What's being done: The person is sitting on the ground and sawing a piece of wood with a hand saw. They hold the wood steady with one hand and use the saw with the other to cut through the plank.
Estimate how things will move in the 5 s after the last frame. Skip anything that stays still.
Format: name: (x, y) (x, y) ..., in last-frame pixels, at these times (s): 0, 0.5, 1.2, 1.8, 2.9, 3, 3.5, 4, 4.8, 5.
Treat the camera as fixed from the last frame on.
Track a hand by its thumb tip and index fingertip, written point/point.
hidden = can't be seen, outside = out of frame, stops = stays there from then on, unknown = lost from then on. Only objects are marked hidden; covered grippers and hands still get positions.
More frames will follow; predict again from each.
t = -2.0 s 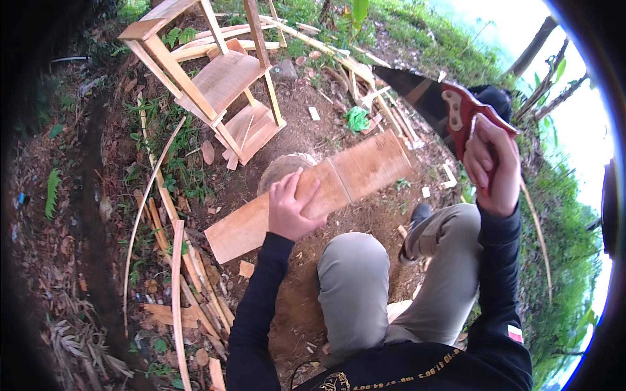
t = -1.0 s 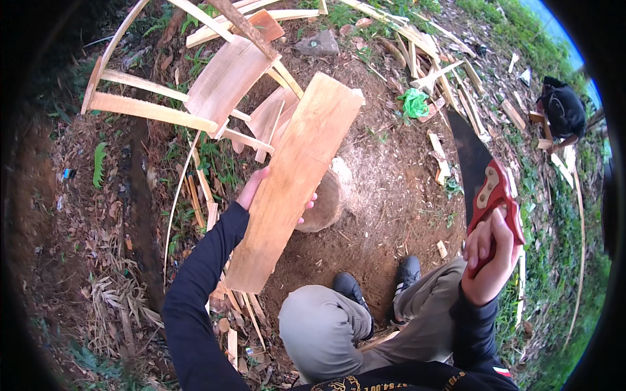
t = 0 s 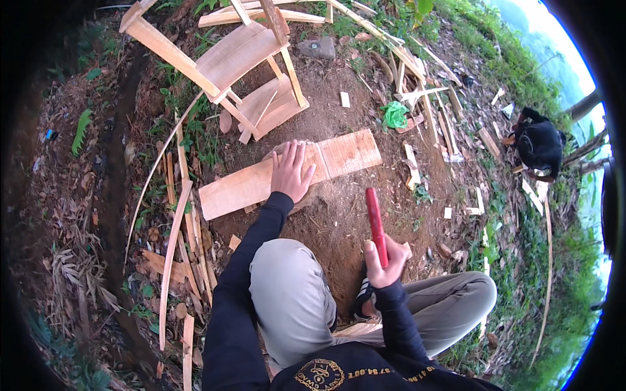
light wooden plank: (288, 171) (289, 174) (289, 174) (291, 174) (293, 172) (297, 172) (298, 173) (296, 173) (301, 176) (301, 174)
red-handled hand saw: (372, 198) (340, 184) (341, 190) (340, 189) (344, 192) (348, 196) (349, 187) (343, 183) (351, 190) (345, 184)
left hand: (311, 169)/(302, 145) (308, 159)/(300, 144) (311, 162)/(301, 146) (308, 176)/(286, 151) (313, 158)/(303, 149) (314, 157)/(306, 149) (316, 157)/(309, 148) (316, 158)/(308, 149) (319, 159)/(312, 151) (320, 161)/(313, 153)
right hand: (367, 244)/(374, 253) (347, 220)/(349, 231) (341, 229)/(343, 240) (343, 230)/(347, 239) (348, 236)/(350, 244) (350, 238)/(351, 245) (353, 230)/(356, 239) (349, 224)/(352, 231) (352, 228)/(356, 237) (339, 230)/(347, 241)

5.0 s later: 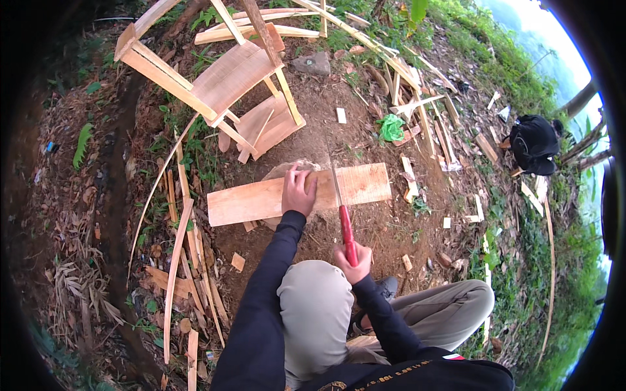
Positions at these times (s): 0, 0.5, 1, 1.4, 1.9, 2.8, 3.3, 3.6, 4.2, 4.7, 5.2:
red-handled hand saw: (341, 203) (339, 190) (344, 198) (344, 197) (345, 191) (340, 181) (341, 182) (342, 172) (340, 166) (342, 194) (349, 191)
right hand: (337, 248)/(345, 259) (340, 226)/(346, 240) (342, 234)/(348, 247) (344, 235)/(350, 246) (348, 225)/(352, 235) (345, 217)/(352, 227) (347, 216)/(352, 223) (345, 192)/(349, 200) (349, 164)/(342, 165) (344, 233)/(345, 235) (357, 226)/(353, 242)

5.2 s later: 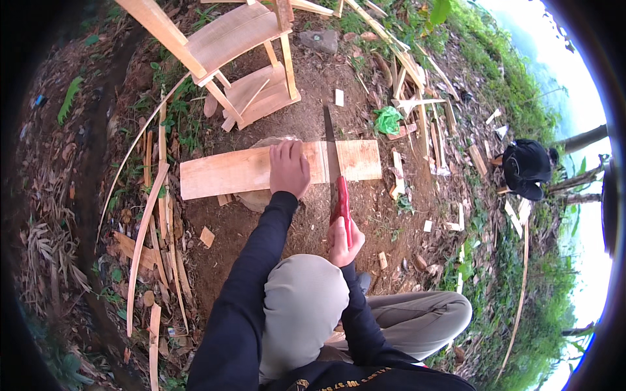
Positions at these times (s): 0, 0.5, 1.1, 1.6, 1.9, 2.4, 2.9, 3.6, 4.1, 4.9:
light wooden plank: (280, 166) (281, 168) (281, 162) (280, 165) (281, 164) (278, 165) (279, 164) (280, 161) (274, 165) (266, 164)
red-handled hand saw: (338, 178) (328, 184) (328, 180) (326, 187) (329, 193) (331, 195) (327, 189) (332, 201) (324, 198) (313, 190)
left hand: (303, 157)/(298, 143) (304, 156)/(299, 142) (300, 151)/(295, 134) (301, 150)/(295, 137) (304, 151)/(299, 139) (312, 153)/(300, 139) (310, 152)/(297, 139) (305, 151)/(296, 138) (299, 153)/(290, 139) (290, 147)/(287, 137)
right hand: (342, 217)/(334, 234) (333, 228)/(326, 235) (330, 221)/(326, 229) (327, 232)/(326, 237) (326, 236)/(326, 244) (327, 233)/(326, 243) (322, 233)/(321, 237) (331, 248)/(331, 251) (325, 250)/(325, 253) (313, 244)/(315, 250)

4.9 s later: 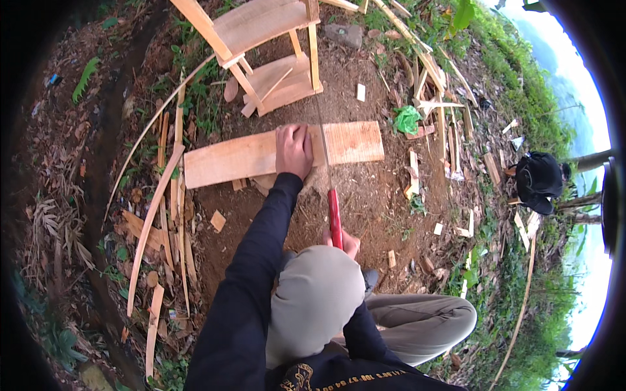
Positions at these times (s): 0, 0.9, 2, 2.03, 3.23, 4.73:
red-handled hand saw: (330, 181) (327, 179) (326, 188) (327, 190) (328, 185) (326, 195)

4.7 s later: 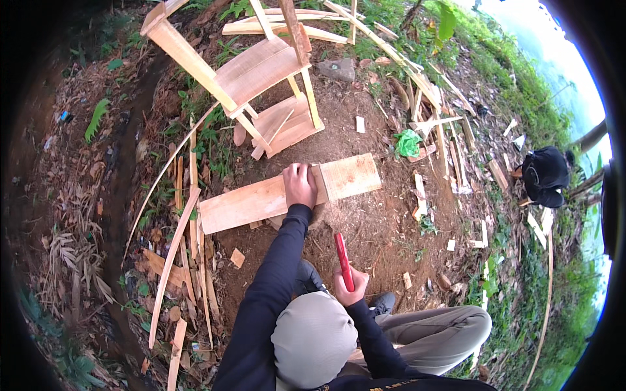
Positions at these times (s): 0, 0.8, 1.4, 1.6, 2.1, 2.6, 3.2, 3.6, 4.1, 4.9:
red-handled hand saw: (335, 227) (338, 227) (336, 223) (330, 203) (336, 231) (336, 226) (335, 210) (340, 229) (338, 220) (342, 230)
right hand: (337, 266)/(336, 269) (340, 269)/(339, 271) (339, 269)/(339, 271) (336, 248)/(337, 250) (340, 274)/(340, 275) (337, 270)/(338, 271) (337, 255)/(337, 257) (347, 269)/(345, 271) (343, 262)/(343, 266) (345, 273)/(345, 275)

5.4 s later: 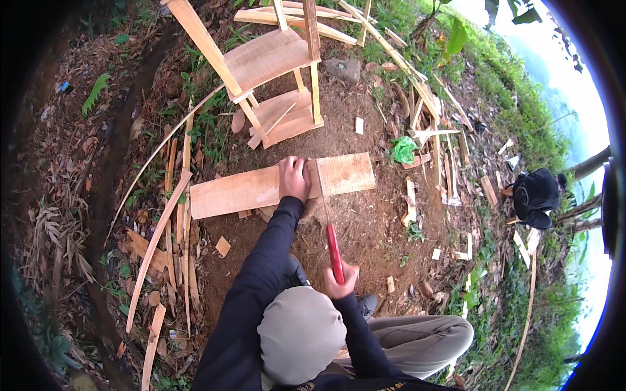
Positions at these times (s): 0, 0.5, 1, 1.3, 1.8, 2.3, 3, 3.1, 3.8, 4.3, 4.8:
red-handled hand saw: (328, 219) (328, 196) (323, 190) (324, 212) (320, 212) (321, 217) (320, 209) (318, 196) (330, 238) (331, 234) (326, 223)
right hand: (329, 264)/(330, 268) (326, 242)/(326, 246) (324, 239)/(324, 242) (322, 256)/(324, 260) (317, 260)/(320, 264) (319, 266)/(320, 268) (317, 253)/(318, 256) (316, 244)/(318, 247) (329, 283)/(329, 284) (328, 275)/(327, 276) (324, 266)/(325, 269)

